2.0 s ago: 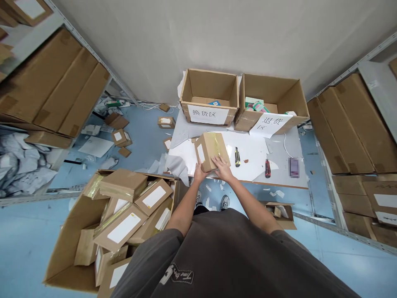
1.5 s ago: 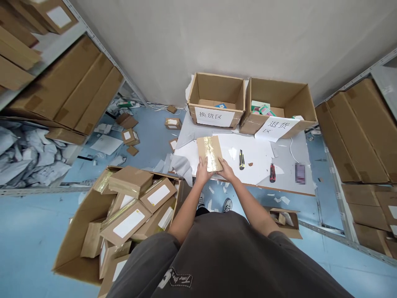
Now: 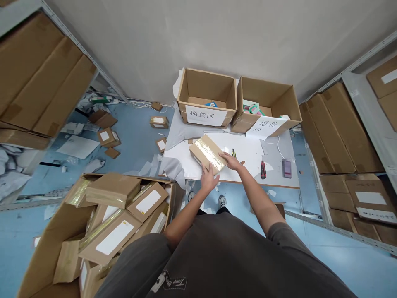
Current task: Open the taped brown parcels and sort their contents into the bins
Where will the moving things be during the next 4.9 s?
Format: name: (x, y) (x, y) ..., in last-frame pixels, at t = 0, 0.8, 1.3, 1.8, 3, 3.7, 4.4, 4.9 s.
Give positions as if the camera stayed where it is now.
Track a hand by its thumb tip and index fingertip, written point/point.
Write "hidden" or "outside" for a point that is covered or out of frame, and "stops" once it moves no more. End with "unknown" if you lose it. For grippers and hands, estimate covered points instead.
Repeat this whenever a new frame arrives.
yellow and black utility knife: (234, 154) (241, 150) hidden hidden (200, 150) (219, 159) (237, 168) (240, 164)
left hand: (218, 175)/(209, 163) (210, 165)/(193, 149) (210, 165)/(197, 149) stops
right hand: (228, 166)/(219, 155) (239, 151)/(239, 148) unknown

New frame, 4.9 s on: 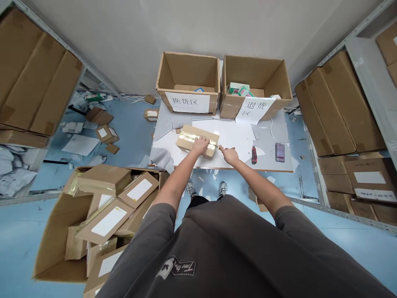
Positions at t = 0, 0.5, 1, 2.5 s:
left hand: (205, 155)/(209, 143) (211, 155)/(212, 139) (208, 155)/(211, 141) (213, 146)/(213, 130)

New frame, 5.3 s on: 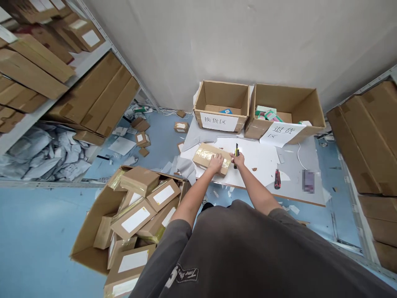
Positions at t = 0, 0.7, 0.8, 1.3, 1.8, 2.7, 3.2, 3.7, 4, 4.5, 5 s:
yellow and black utility knife: hidden (236, 161) (236, 161) (238, 167) (236, 175) (236, 170) (235, 175) (240, 173) (237, 169) (239, 163) (238, 160)
left hand: (219, 172)/(223, 160) (223, 172)/(223, 156) (223, 172)/(223, 155) (223, 171)/(223, 156) (223, 171)/(223, 155) (223, 171)/(222, 153) (223, 172)/(223, 153) (225, 165)/(222, 148) (224, 160)/(221, 146) (224, 157)/(220, 149) (222, 158)/(220, 153)

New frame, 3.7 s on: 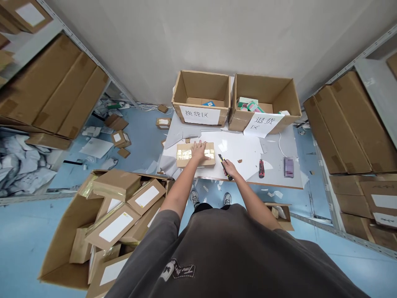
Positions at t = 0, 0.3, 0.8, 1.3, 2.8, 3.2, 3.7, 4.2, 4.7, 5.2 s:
yellow and black utility knife: (225, 166) (222, 162) (224, 156) (223, 154) (221, 150) (222, 150) (220, 149) (225, 155) (220, 150) (222, 155)
left hand: (210, 159)/(206, 142) (209, 155)/(205, 141) (209, 152)/(204, 144) (206, 153)/(205, 148) (206, 154)/(207, 149) (206, 154)/(207, 149) (206, 154)/(207, 150) (209, 154)/(211, 154) (217, 164)/(211, 154) (209, 171)/(206, 150)
right hand: (222, 161)/(224, 165) (219, 158)/(221, 163) (221, 157)/(222, 157) (221, 156)/(221, 155) (220, 152)/(219, 151) (221, 152)/(220, 151) (220, 151)/(219, 149) (217, 150)/(221, 154) (211, 150)/(216, 149) (214, 151)/(219, 153)

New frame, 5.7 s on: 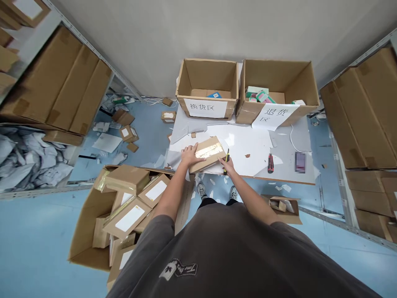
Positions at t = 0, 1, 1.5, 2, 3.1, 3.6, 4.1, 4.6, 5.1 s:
taped brown cardboard parcel: (205, 155) (209, 149) (201, 152) (212, 148) (210, 150) (213, 148) (214, 148) (211, 150) (210, 152)
yellow and black utility knife: (226, 161) (222, 148) (220, 158) (222, 152) (206, 136) (218, 150) (231, 165) (233, 166) (238, 166)
left hand: (206, 158)/(196, 143) (201, 156)/(196, 153) unknown
right hand: (219, 157)/(225, 159) (216, 150)/(219, 150) (212, 154)/(217, 158) (216, 154)/(220, 155) (204, 139)/(207, 137) (223, 163)/(223, 159) (233, 170)/(234, 168) (231, 160)/(230, 165) (232, 161)/(233, 165)

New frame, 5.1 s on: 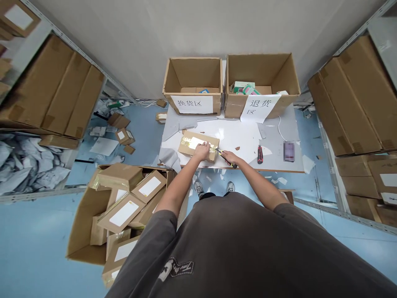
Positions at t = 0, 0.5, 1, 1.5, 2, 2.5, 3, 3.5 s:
yellow and black utility knife: (226, 157) (225, 158) (225, 160) (227, 162) (226, 157) (222, 154) (225, 149) (225, 149)
left hand: (208, 161)/(210, 143) (209, 162)/(209, 143) (208, 162)/(209, 145) (211, 158)/(212, 144) (208, 151)/(214, 138) (209, 147)/(213, 140) (210, 148)/(212, 141) (211, 151)/(212, 143)
right hand: (220, 152)/(221, 156) (218, 152)/(221, 156) (218, 154)/(220, 158) (222, 156)/(224, 160) (223, 152)/(225, 156) (221, 152)/(222, 156) (222, 151)/(223, 148) (222, 151)/(222, 149)

